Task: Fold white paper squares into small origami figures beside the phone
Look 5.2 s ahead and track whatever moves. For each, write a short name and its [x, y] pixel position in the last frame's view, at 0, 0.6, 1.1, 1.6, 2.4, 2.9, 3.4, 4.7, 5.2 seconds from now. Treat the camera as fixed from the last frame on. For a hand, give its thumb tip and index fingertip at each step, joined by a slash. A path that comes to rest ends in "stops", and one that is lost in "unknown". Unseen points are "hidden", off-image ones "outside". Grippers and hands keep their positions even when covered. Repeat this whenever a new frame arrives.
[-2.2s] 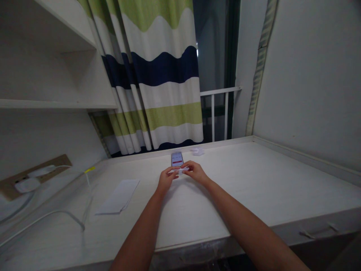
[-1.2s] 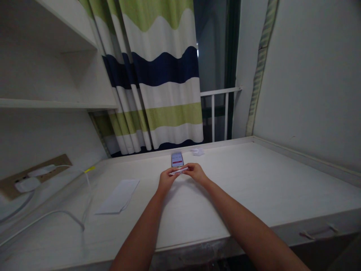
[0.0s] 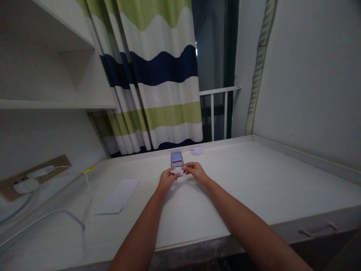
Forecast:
left hand: [182, 174]/[181, 172] [181, 173]/[179, 173] [180, 170]/[182, 172] [182, 172]/[183, 170] [179, 172]/[177, 169] [176, 171]/[177, 169] [180, 174]/[178, 170] [185, 179]/[184, 181] [184, 177]/[183, 178]
right hand: [182, 168]/[181, 168] [183, 166]/[183, 170] [184, 165]/[185, 168] [182, 168]/[183, 167] [182, 171]/[179, 168] [182, 171]/[178, 169] [181, 172]/[178, 171] [182, 171]/[185, 174] [182, 171]/[183, 171]

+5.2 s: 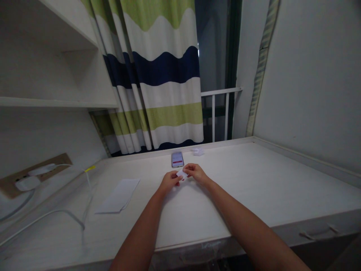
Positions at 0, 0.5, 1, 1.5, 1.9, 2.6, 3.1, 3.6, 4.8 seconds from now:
small white folded paper figure: [182, 174] [182, 178] [181, 175] [178, 166] [179, 167] stops
left hand: [185, 177]/[183, 178] [184, 174]/[180, 173] [179, 170]/[176, 170] [170, 165]/[167, 166] [177, 170]/[173, 163] [178, 170]/[174, 168] [180, 172]/[177, 167] [180, 171]/[177, 168] [181, 172]/[180, 174]
right hand: [182, 171]/[183, 171] [182, 174]/[183, 175] [183, 169]/[184, 170] [187, 162]/[188, 164] [185, 164]/[187, 165] [185, 164]/[187, 164] [182, 171]/[182, 169] stops

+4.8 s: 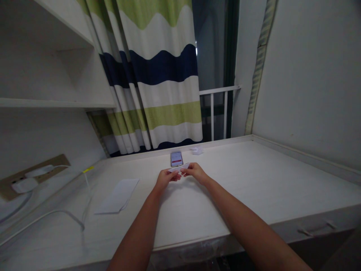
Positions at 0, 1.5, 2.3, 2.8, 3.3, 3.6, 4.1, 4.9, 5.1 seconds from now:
small white folded paper figure: [178, 169] [181, 173] [182, 175] stops

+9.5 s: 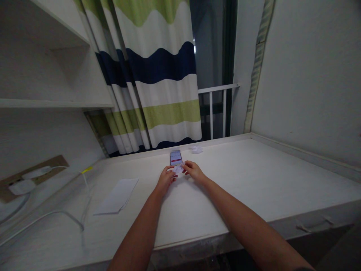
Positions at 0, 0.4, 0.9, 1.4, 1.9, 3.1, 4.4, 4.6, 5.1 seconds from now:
small white folded paper figure: [178, 170] [178, 167] [181, 169] [196, 157] [199, 154] stops
left hand: [176, 173]/[174, 168] [173, 167]/[172, 167] [175, 168]/[176, 168] [189, 155]/[190, 156] [193, 153]/[194, 154] [193, 156]/[194, 156] [132, 187]/[129, 184] [134, 188]/[130, 187] [130, 185]/[130, 187]
right hand: [180, 165]/[181, 168] [182, 163]/[184, 168] [186, 164]/[187, 168] [199, 155]/[200, 156] [204, 151]/[203, 154] [208, 151]/[208, 152] [162, 171]/[162, 173] stops

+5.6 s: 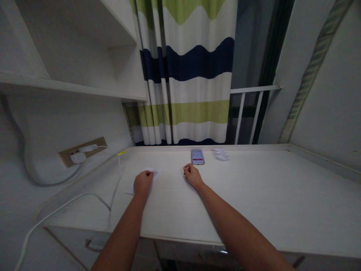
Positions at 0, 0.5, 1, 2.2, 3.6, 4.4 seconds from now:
white paper sheet: [144, 181] [149, 179] [168, 175] [195, 172] [204, 174] [204, 167]
left hand: [153, 172]/[153, 175] [144, 165]/[145, 163] [157, 167]/[159, 167] [189, 170]/[187, 171] [197, 168]/[197, 171] [203, 170]/[201, 169]
right hand: [185, 168]/[184, 169] [185, 168]/[184, 169] [176, 170]/[175, 177] [201, 171]/[200, 171] [213, 169]/[208, 168] [207, 173]/[206, 170]

